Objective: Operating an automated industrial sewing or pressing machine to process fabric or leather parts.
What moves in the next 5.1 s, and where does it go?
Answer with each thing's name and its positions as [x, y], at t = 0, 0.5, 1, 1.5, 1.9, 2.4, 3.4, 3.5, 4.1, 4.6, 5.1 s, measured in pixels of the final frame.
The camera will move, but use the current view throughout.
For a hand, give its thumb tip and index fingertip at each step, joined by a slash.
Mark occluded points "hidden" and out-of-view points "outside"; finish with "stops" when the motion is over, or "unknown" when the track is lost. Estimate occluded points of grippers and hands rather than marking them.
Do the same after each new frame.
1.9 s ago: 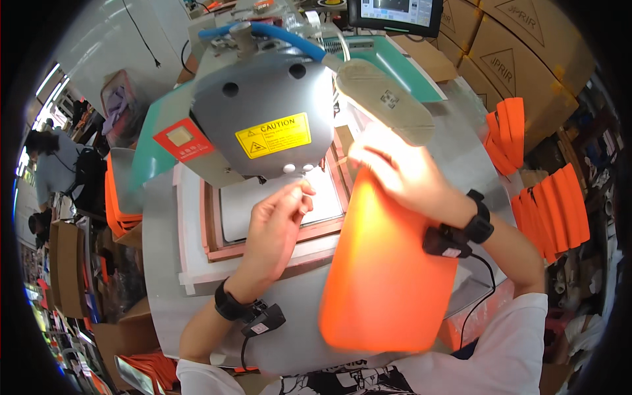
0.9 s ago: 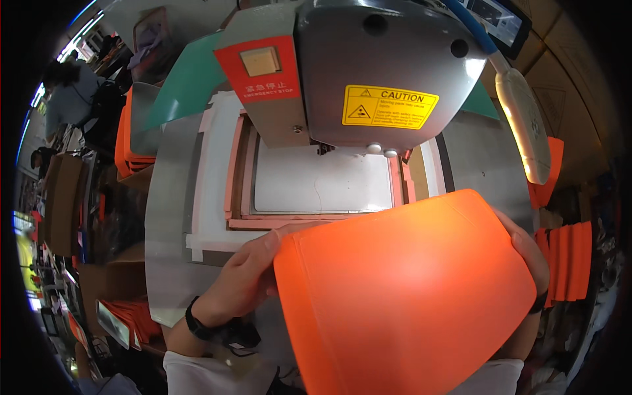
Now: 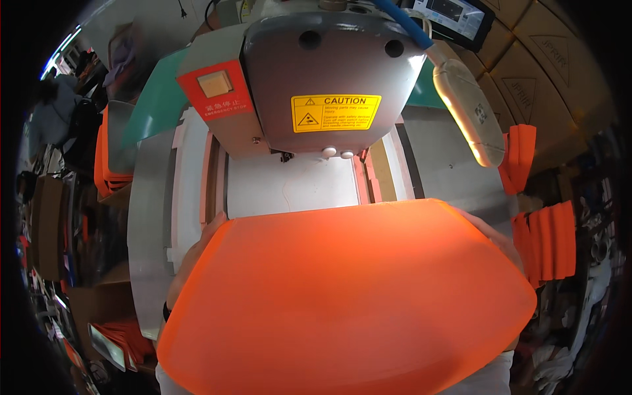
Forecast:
orange tray-shaped shell with silver lining: [346, 301] [348, 293] [346, 292] [339, 294] [347, 291] [353, 288] [403, 327] [399, 323] [362, 322] [386, 328] [363, 293]
left hand: [212, 198]/[234, 205] [224, 210]/[237, 212] [240, 210]/[244, 205] [240, 237]/[243, 225] [237, 215]/[258, 238] [242, 217]/[257, 247] [253, 371]/[269, 329] [255, 325]/[267, 268] outside/[263, 316] outside/[297, 350] [249, 350]/[266, 303]
right hand: [488, 238]/[457, 213] [485, 237]/[450, 214] [479, 244]/[453, 218] [480, 240]/[447, 218] [470, 237]/[442, 217] [463, 239]/[437, 220] [509, 320]/[516, 318] [505, 322]/[515, 321] [506, 275]/[526, 263] [507, 273]/[537, 256] [478, 252]/[497, 234]

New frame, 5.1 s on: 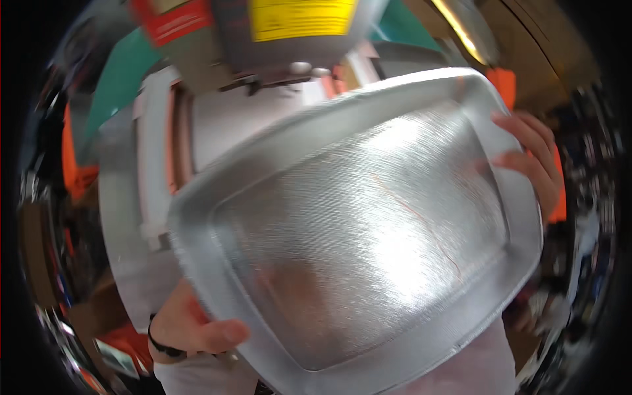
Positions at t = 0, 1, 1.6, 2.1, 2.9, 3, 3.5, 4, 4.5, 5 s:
orange tray-shaped shell with silver lining: [360, 232] [354, 243] [138, 371] [194, 383] [148, 326] [149, 324] hidden hidden hidden hidden
left hand: [238, 323]/[251, 264] [158, 306]/[180, 266] outside/[159, 389] outside [130, 304]/[132, 304] [132, 300]/[132, 300] [132, 280]/[136, 282] [146, 247]/[149, 246] [138, 269]/[138, 268] [237, 369]/[236, 364]
right hand: [483, 178]/[500, 158] [464, 214]/[492, 185] [365, 21]/[358, 30] [387, 12]/[386, 10] [420, 291]/[405, 282] [418, 294]/[402, 282] [395, 304]/[391, 297] [356, 305]/[351, 292] [364, 316]/[349, 306] [401, 328]/[403, 315]

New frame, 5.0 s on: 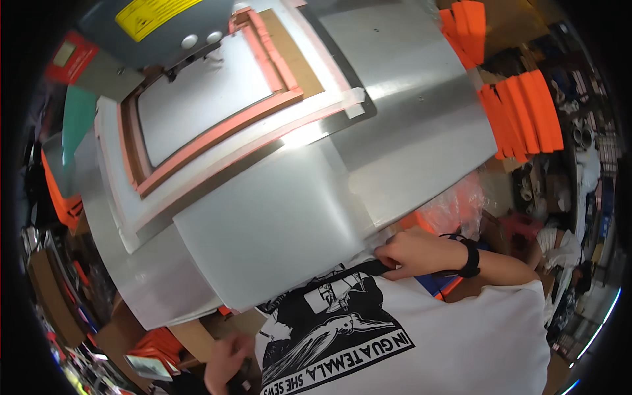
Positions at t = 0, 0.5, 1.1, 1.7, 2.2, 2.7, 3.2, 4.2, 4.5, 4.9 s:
left hand: [247, 343]/[246, 339] [278, 329]/[268, 319] [274, 305]/[271, 283] [286, 296]/[281, 281] [274, 324]/[257, 315] [289, 327]/[286, 317] [276, 329]/[275, 319] [288, 300]/[283, 283] [280, 323]/[286, 307] [260, 299]/[256, 289]
right hand: [392, 274]/[392, 260] [400, 274]/[396, 262] [377, 253]/[368, 237] [364, 246]/[361, 228] [402, 265]/[400, 247] [408, 260]/[400, 246] [403, 240]/[390, 228] [388, 239]/[387, 234] [394, 269]/[393, 262] [397, 217]/[393, 215]

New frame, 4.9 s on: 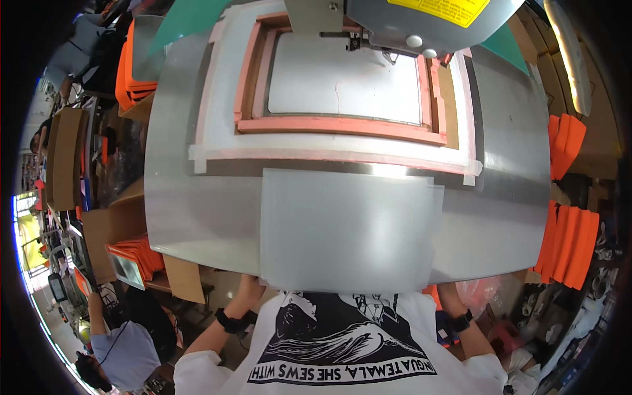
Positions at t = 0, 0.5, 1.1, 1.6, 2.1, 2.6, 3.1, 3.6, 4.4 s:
translucent plastic sheet: [349, 231] [349, 231] [349, 231] [349, 231] [353, 234] [305, 184] [319, 85] [321, 93] [346, 91]
left hand: [273, 277]/[275, 266] [279, 266]/[281, 254] [274, 266]/[272, 253] [248, 274]/[258, 268] [167, 241]/[185, 207] [239, 103]/[276, 107] [214, 49]/[226, 61] [229, 59]/[222, 60] [269, 70]/[276, 69]
right hand: [430, 271]/[427, 268] [414, 264]/[414, 254] [420, 264]/[421, 258] [421, 322]/[396, 309] [446, 279]/[423, 260] [360, 239]/[349, 212] [395, 76]/[397, 48] [418, 72]/[409, 57] [470, 44]/[452, 32]

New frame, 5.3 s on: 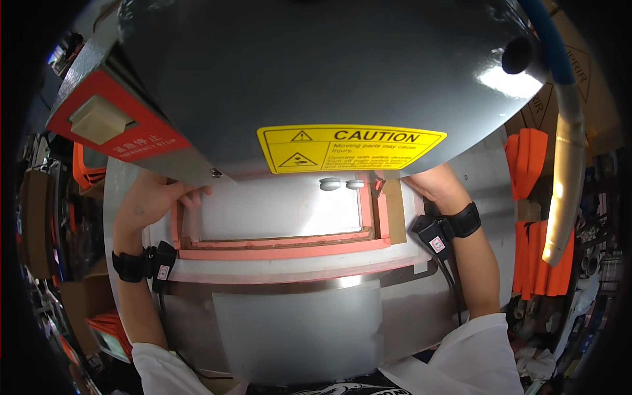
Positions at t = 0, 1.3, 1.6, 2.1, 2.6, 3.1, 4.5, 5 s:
translucent plastic sheet: [281, 202] [278, 205] [280, 204] [281, 203] [283, 201] [279, 201] [260, 203] [288, 175]
left hand: [197, 177]/[202, 179] [196, 180]/[199, 186] [201, 180]/[202, 184] [202, 183]/[207, 181] [204, 209]/[200, 175] [207, 223]/[198, 206] [270, 257]/[286, 220] [325, 285]/[345, 236]
right hand: [378, 138]/[359, 127] [371, 169]/[369, 151] [368, 159]/[364, 146] [358, 199]/[357, 171] [352, 233]/[380, 205] [357, 221]/[379, 208] [357, 172]/[345, 173] [498, 274]/[497, 266]

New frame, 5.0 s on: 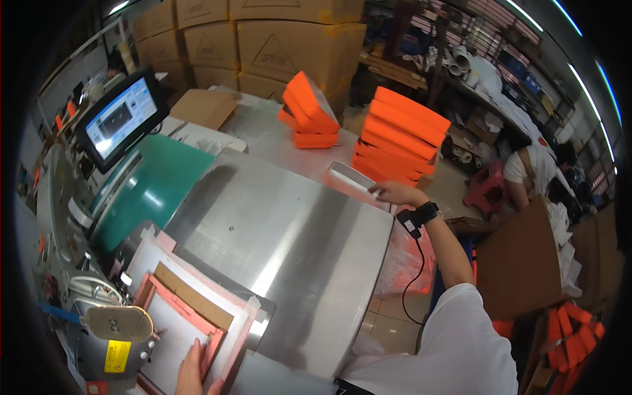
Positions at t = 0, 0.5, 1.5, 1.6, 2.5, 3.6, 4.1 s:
orange tray-shaped shell with silver lining: hidden hidden [393, 295] [400, 290] [395, 274] outside outside
left hand: [217, 380]/[201, 350] outside/[227, 392] outside outside/[252, 394] outside unknown
right hand: [375, 198]/[370, 194] [361, 222]/[359, 218] [365, 251]/[361, 243] [377, 246]/[373, 238] [411, 240]/[405, 232] [175, 338]/[156, 320] [171, 310]/[153, 309]

